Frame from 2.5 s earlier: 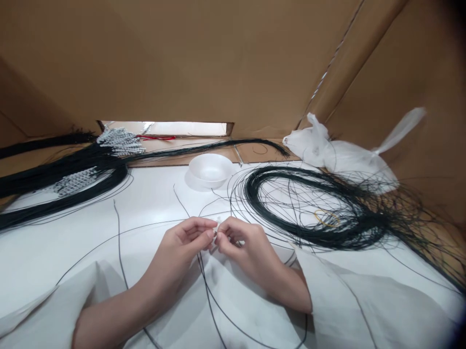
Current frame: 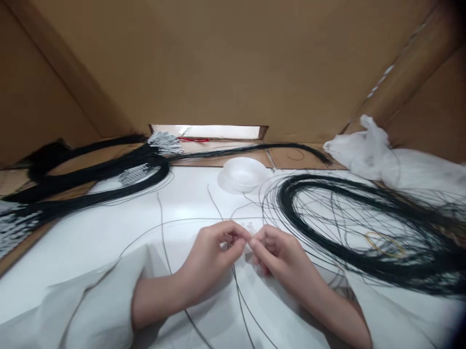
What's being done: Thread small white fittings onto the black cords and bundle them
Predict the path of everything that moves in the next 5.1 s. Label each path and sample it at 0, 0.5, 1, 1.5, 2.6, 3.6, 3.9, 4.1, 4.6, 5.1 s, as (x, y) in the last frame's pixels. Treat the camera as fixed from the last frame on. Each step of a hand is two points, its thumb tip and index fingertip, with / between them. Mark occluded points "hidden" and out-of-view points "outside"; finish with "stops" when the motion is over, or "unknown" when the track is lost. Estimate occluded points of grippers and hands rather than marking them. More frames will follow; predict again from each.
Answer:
black cords with white fittings: (237, 284) (234, 293) (239, 291) (234, 283) (237, 286) stops
small white fitting: hidden hidden hidden (240, 223) (247, 240) stops
left hand: (245, 240)/(254, 242) (241, 247)/(248, 244) (234, 229)/(240, 224) (238, 225)/(238, 226) (246, 235)/(249, 238) (250, 239)/(255, 240) (250, 237)/(252, 239) (251, 239)/(251, 242) stops
right hand: (249, 240)/(255, 251) (243, 248)/(249, 251) (258, 234)/(261, 238) (258, 229)/(261, 235) (254, 247)/(255, 252) stops

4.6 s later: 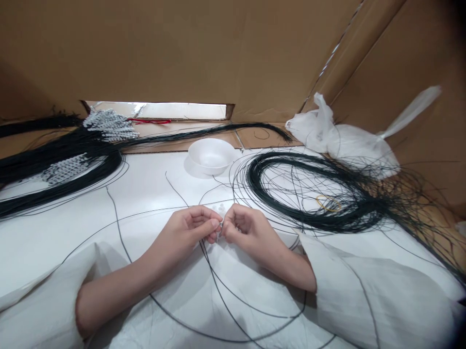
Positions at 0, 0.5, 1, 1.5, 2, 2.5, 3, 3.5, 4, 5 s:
small white fitting: hidden hidden hidden hidden (210, 208) (212, 209) (218, 222) stops
left hand: (222, 221)/(223, 224) (222, 220)/(223, 224) (216, 219)/(220, 219) (213, 228)/(218, 224) (207, 209)/(207, 208) (212, 211)/(212, 215) (216, 217)/(223, 219) (218, 218)/(224, 221) stops

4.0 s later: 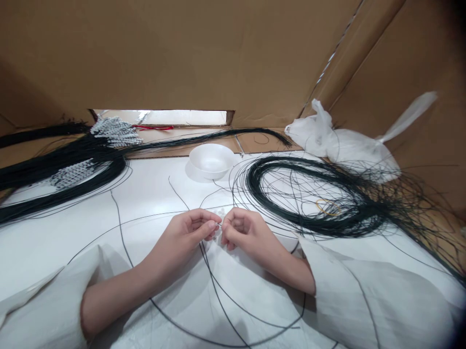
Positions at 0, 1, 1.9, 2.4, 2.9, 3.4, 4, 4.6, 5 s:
left hand: (217, 221)/(222, 224) (220, 223)/(223, 225) (219, 222)/(220, 226) (216, 222)/(220, 225) (213, 225)/(219, 226) (212, 228)/(222, 227) (215, 230)/(223, 230) (212, 232)/(223, 234) (214, 229)/(220, 228)
right hand: (225, 233)/(226, 233) (219, 227)/(223, 233) (218, 225)/(222, 233) (218, 224)/(222, 232) (217, 221)/(222, 231) (215, 226)/(224, 227) (223, 237)/(221, 232) (222, 237)/(221, 237) (219, 233)/(219, 233)

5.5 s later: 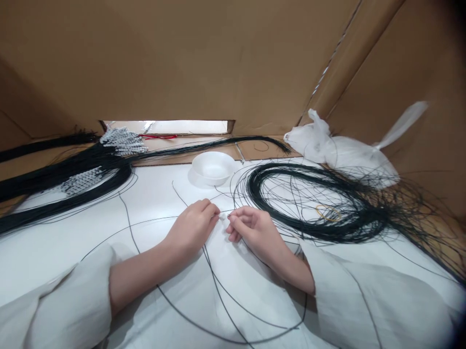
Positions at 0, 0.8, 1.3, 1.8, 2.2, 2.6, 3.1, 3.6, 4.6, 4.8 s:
small white fitting: (220, 214) (223, 231) stops
left hand: (216, 215)/(219, 217) (224, 227)/(227, 230) stops
right hand: (228, 215)/(230, 220) (224, 235)/(226, 238) (225, 237)/(227, 238) (224, 234)/(227, 240) (225, 234)/(228, 240) (224, 236)/(227, 240) stops

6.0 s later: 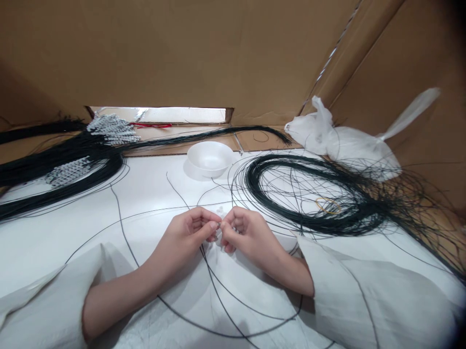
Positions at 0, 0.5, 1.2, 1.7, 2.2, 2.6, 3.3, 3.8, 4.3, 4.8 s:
small white fitting: hidden hidden hidden hidden (221, 209) (216, 218) (217, 226) stops
left hand: (220, 222)/(222, 224) (217, 221)/(220, 224) (218, 223)/(223, 224) (209, 218)/(216, 212) (218, 209)/(220, 214) (216, 218)/(216, 222) (218, 224)/(221, 226) stops
right hand: (221, 231)/(224, 232) (220, 225)/(223, 231) (217, 228)/(222, 227) (228, 228)/(225, 222) (227, 218)/(230, 217) (223, 221)/(227, 224) (219, 234)/(221, 234) stops

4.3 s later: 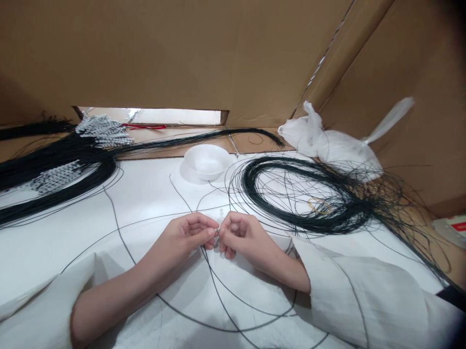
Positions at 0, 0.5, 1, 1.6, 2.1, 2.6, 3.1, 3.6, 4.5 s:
left hand: (219, 228)/(220, 228) (218, 229)/(219, 229) (217, 230)/(220, 229) (220, 230)/(221, 232) (219, 230)/(219, 232) (219, 227)/(220, 231) (218, 229)/(219, 233) (211, 231)/(216, 235) (210, 236)/(217, 238)

